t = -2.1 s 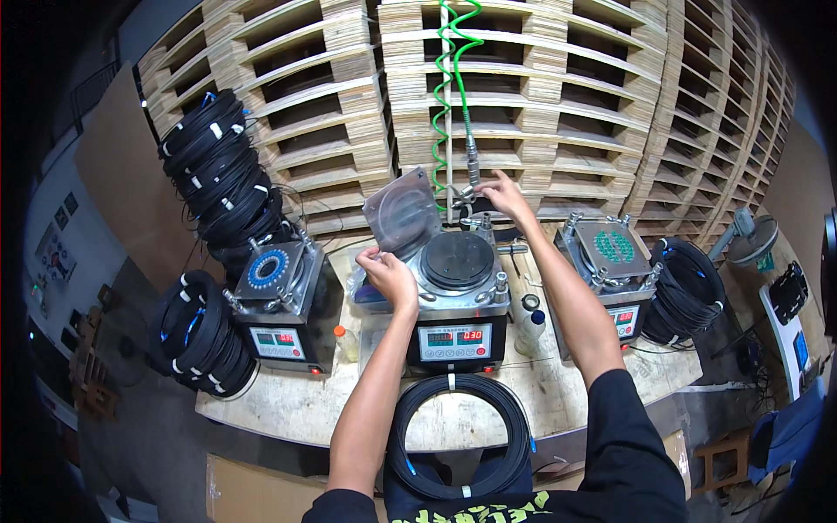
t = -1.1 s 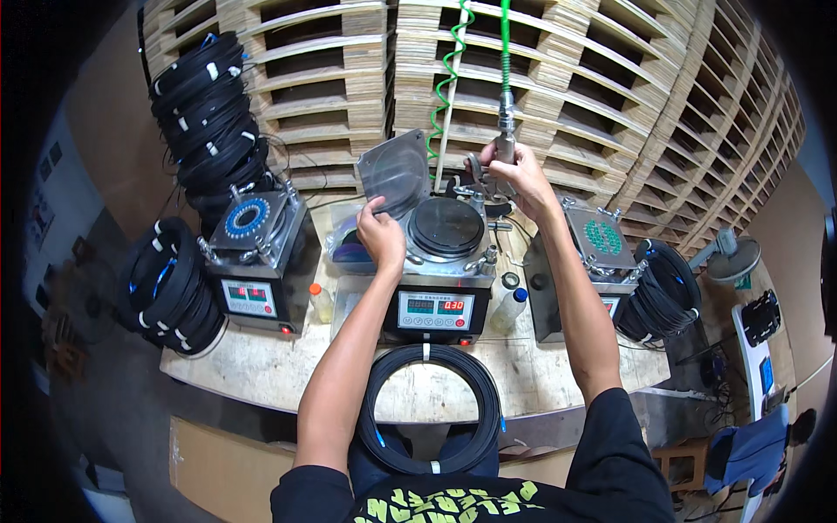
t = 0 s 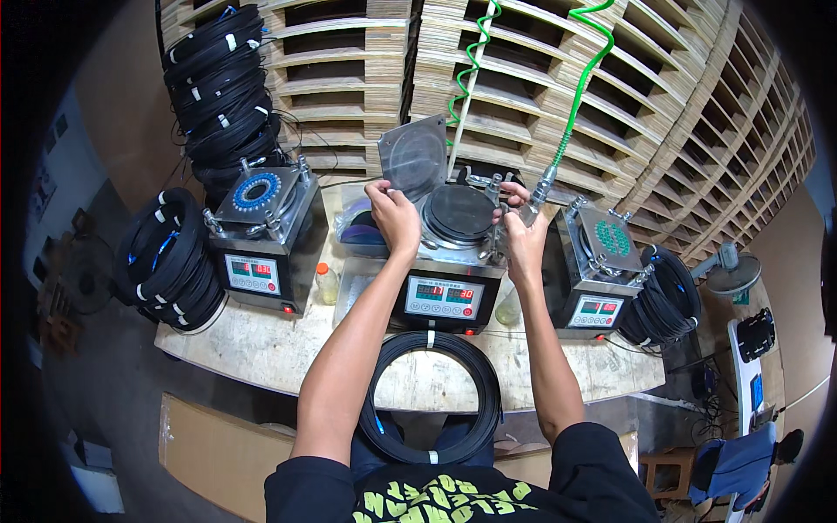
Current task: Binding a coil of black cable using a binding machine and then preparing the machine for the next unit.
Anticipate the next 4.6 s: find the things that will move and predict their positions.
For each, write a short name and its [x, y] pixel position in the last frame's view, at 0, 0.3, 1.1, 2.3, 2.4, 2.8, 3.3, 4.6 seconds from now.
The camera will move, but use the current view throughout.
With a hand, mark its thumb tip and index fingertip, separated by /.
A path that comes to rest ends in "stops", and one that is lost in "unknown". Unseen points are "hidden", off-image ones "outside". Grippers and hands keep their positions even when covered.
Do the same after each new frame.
metal air gun on green hose: [521, 218] [532, 217] [520, 196] [489, 172] [504, 172] [563, 211] [577, 237] [536, 198]
dark round polishing disc: [459, 209] [459, 209] [459, 209] [459, 209] [459, 209] [468, 212] [467, 216] [454, 172]
left hand: [392, 192]/[386, 184] [393, 192]/[384, 182] [393, 193]/[382, 181] [401, 201]/[383, 180] [400, 199]/[380, 179] [457, 222]/[455, 206] [458, 235]/[465, 221] [434, 199]/[436, 189]
right hand: [509, 216]/[506, 189] [519, 212]/[516, 185] [507, 196]/[503, 174] [482, 163]/[483, 147] [498, 164]/[498, 146] [542, 207]/[538, 183] [544, 236]/[539, 213] [513, 195]/[513, 183]

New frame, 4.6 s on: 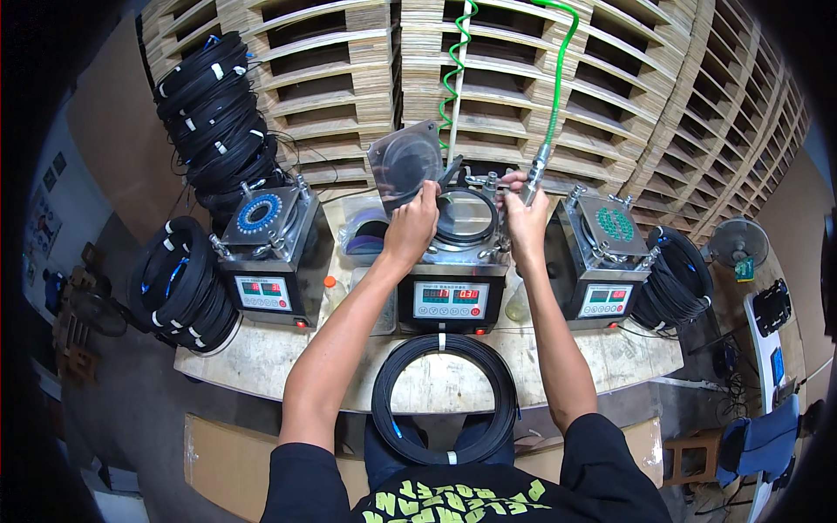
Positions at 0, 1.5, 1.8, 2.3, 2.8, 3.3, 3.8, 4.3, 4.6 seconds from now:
metal air gun on green hose: [524, 194] [533, 147] [494, 137] stops
clear bottle with blue cap: [517, 305] [517, 305] [517, 305] [517, 305] [531, 252] [490, 207] [454, 186] [478, 202] [476, 190]
dark round polishing disc: [449, 175] [460, 214] stops
left hand: [432, 204]/[432, 193] [392, 194]/[383, 188] [402, 204]/[387, 185] [396, 200]/[380, 178] [399, 195]/[386, 185] [399, 192]/[387, 186] [402, 194]/[390, 188] [400, 192]/[387, 186] [407, 193]/[394, 184]
right hand: [509, 192]/[507, 180] [508, 153]/[504, 142] [497, 145]/[502, 128] [555, 283]/[550, 247] [523, 259]/[536, 239] [502, 225]/[488, 195] [469, 196]/[457, 177] [488, 208]/[474, 189] [477, 205]/[468, 182]

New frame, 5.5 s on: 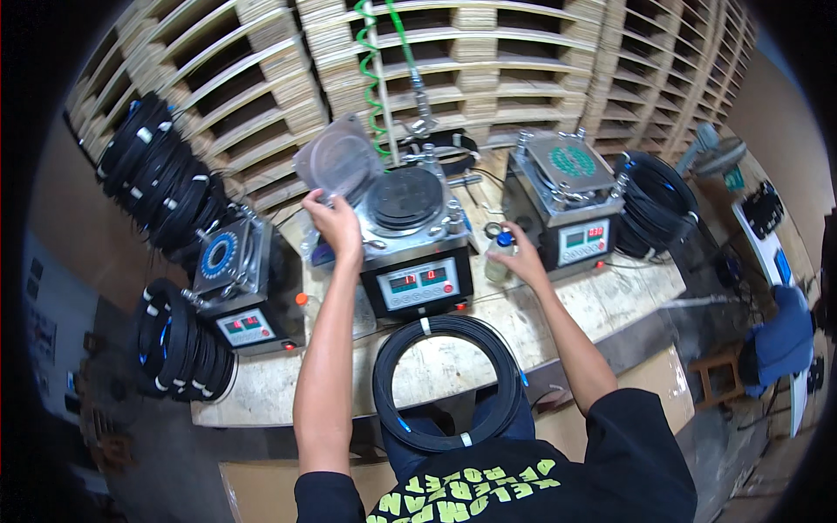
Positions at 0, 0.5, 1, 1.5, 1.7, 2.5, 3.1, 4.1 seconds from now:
square metal fixture plate with green connectors: [339, 158] [342, 164] [359, 168] [400, 170] [400, 172] [401, 191] [400, 195] [401, 189]
left hand: [337, 194]/[322, 191] [341, 198]/[321, 198] [354, 186]/[345, 179] [365, 175]/[343, 179] [360, 178]/[344, 177] [346, 177]/[361, 202] [343, 188]/[352, 199] [414, 343]/[400, 329]
right hand: [495, 248]/[508, 222] [319, 126]/[353, 148] [349, 134]/[365, 149] [433, 155]/[430, 165] [434, 169]/[428, 174] [435, 193]/[439, 179] [455, 199]/[454, 192] [466, 334]/[472, 308]

